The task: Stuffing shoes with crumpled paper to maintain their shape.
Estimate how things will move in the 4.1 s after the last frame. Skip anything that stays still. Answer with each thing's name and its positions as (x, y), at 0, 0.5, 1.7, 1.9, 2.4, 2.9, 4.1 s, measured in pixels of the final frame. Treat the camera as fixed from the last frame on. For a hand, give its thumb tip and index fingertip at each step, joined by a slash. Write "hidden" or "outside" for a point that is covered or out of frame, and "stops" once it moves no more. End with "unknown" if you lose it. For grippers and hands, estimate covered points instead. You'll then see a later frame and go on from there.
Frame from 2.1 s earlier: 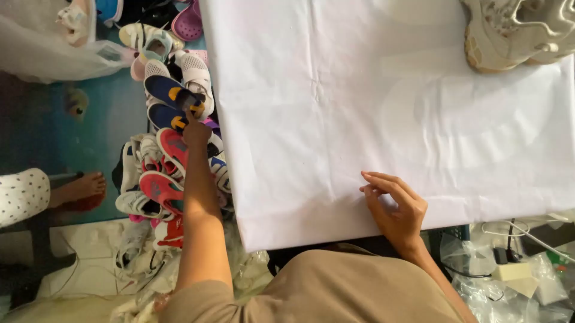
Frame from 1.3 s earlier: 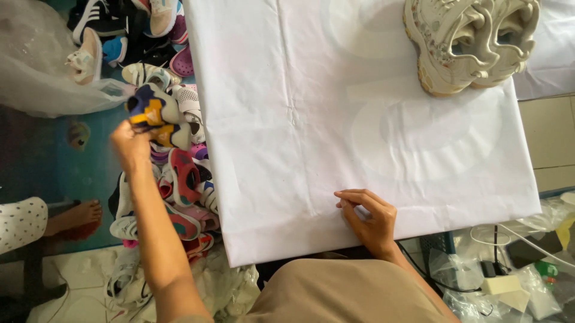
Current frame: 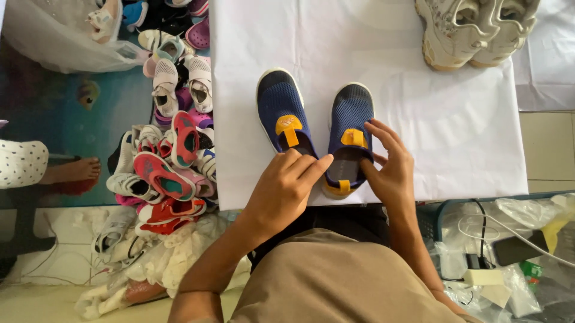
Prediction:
navy slip-on shoe with yellow tabs: (284, 117) (293, 110) (309, 124) (310, 127) (306, 130) (308, 127) (310, 120)
navy slip-on shoe with yellow tabs: (349, 136) (459, 127) (476, 131) stops
left hand: (308, 172)/(335, 157) (319, 169)/(322, 159) (329, 180)/(325, 159) (278, 159)/(272, 139) (146, 243)/(119, 261) (168, 250)/(168, 274) (156, 274)/(149, 269)
right hand: (363, 161)/(363, 124) (492, 151)/(495, 120) (338, 135)/(336, 116) (341, 135)/(338, 117) (334, 139)/(336, 118) (334, 139)/(337, 121) (334, 135)/(337, 115)

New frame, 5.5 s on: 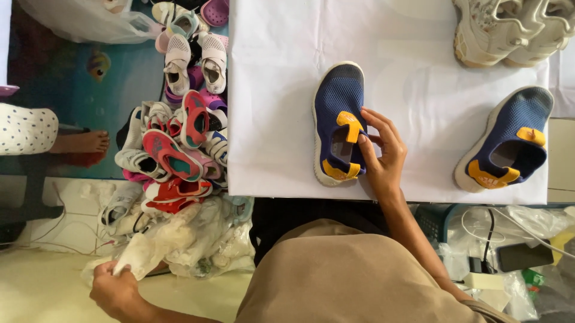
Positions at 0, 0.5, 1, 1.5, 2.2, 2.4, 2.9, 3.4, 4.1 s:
navy slip-on shoe with yellow tabs: (339, 123) (372, 113) stops
wad of crumpled white paper: (141, 253) (109, 173) (396, 118) (429, 118) (371, 159) (375, 153) (386, 158) (378, 165) (382, 129)
left hand: (125, 271)/(115, 266) (88, 230)/(57, 223) (343, 171)/(337, 137) (388, 145)/(408, 122) (395, 190)/(408, 148) (385, 177)/(388, 166) (373, 151)/(364, 152) (382, 195)/(378, 169) (372, 140)/(410, 133)
right hand: (357, 135)/(362, 114) (371, 136)/(384, 105) (411, 120)/(405, 61) (415, 112)/(416, 72) (374, 174)/(354, 114) (370, 179)/(360, 94) (357, 189)/(364, 134) (366, 162)/(364, 138) (400, 127)/(395, 76)

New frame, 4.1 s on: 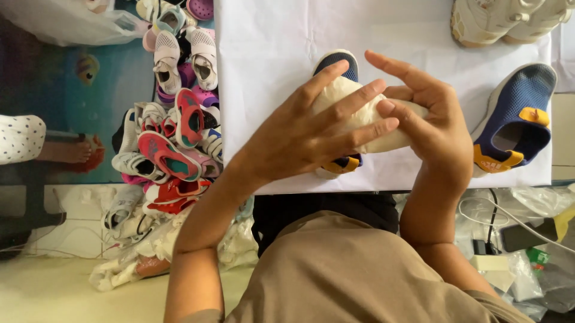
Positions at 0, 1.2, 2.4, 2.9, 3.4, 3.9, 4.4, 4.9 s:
navy slip-on shoe with yellow tabs: (337, 112) (337, 112) (327, 101) (330, 98) (330, 99) (324, 98) (325, 104) (323, 107)
wad of crumpled white paper: (367, 115) (346, 117) (324, 134) (331, 132) (335, 140) (339, 135) (333, 133) (331, 130)
left hand: (358, 128)/(393, 117) (312, 151)/(336, 108) (329, 151)/(333, 126) (336, 146)/(344, 121) (318, 171)/(336, 126) (328, 138)/(340, 121) (310, 129)/(315, 108) (320, 141)/(314, 114)
right hand: (383, 112)/(375, 60) (357, 155)/(377, 35) (345, 129)/(338, 107) (352, 119)/(358, 120) (356, 117)/(357, 120) (353, 118)/(356, 122) (342, 122)/(346, 125) (334, 137)/(352, 113)

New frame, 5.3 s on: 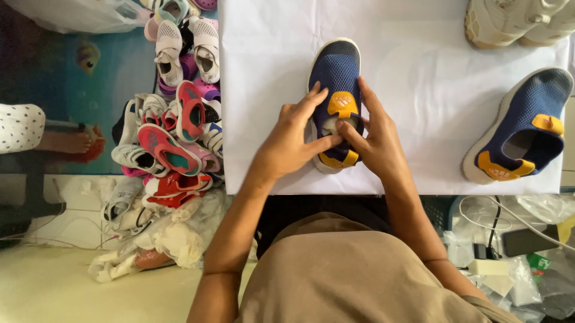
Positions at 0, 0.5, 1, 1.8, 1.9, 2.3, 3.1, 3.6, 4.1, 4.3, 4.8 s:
left hand: (335, 128)/(323, 97) (335, 111)/(323, 73) (332, 138)/(315, 82) (320, 105)/(333, 88) (323, 103)/(335, 87) (314, 108)/(319, 83) (310, 112)/(312, 87) (311, 122)/(317, 107) (312, 125)/(316, 94) (313, 129)/(319, 101) (306, 124)/(309, 108)
right hand: (334, 136)/(355, 93) (333, 142)/(356, 78) (334, 140)/(360, 77) (346, 133)/(344, 91) (348, 131)/(348, 87) (347, 132)/(350, 94) (352, 126)/(347, 85) (353, 132)/(325, 80) (331, 132)/(328, 74) (343, 130)/(349, 60) (353, 115)/(342, 70)

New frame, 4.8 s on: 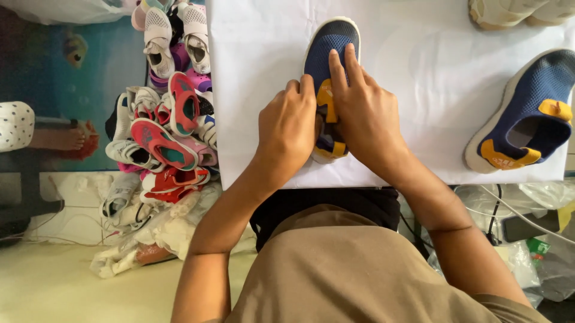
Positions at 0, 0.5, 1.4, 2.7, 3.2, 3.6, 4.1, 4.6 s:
navy slip-on shoe with yellow tabs: (330, 88) (327, 85) (326, 85) (321, 83) (321, 95) (317, 100) (326, 99) (328, 100)
left hand: (303, 110)/(305, 93) (303, 106)/(304, 106) (307, 107)/(303, 99) (334, 130)/(333, 83) (281, 76)/(255, 50) (330, 74)/(307, 46) (325, 63)/(320, 42) (333, 86)/(312, 44)
right hand: (352, 99)/(339, 51) (346, 109)/(330, 53) (344, 116)/(330, 50) (340, 87)/(354, 54) (326, 113)/(351, 55) (319, 132)/(318, 104) (323, 129)/(326, 98) (328, 128)/(329, 105)

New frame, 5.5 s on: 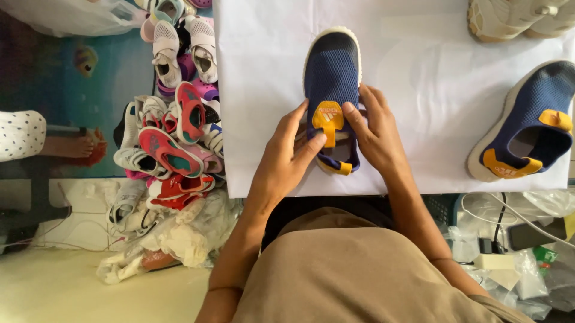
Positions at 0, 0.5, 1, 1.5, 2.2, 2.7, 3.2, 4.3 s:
navy slip-on shoe with yellow tabs: (333, 101) (330, 103) (333, 100) (338, 91) (338, 93) (337, 90) (336, 91) (340, 122)
left hand: (322, 138)/(307, 101) (313, 135)/(312, 118) (322, 107)/(322, 109) (320, 115)/(326, 103) (323, 126)/(298, 89) (375, 135)/(319, 122) (375, 146)/(320, 116) (331, 125)/(328, 102)
right hand: (343, 104)/(352, 86) (349, 150)/(354, 83) (356, 127)/(352, 77) (365, 124)/(357, 67) (356, 120)/(359, 68) (352, 122)/(357, 69) (358, 121)/(359, 70) (360, 158)/(357, 100)

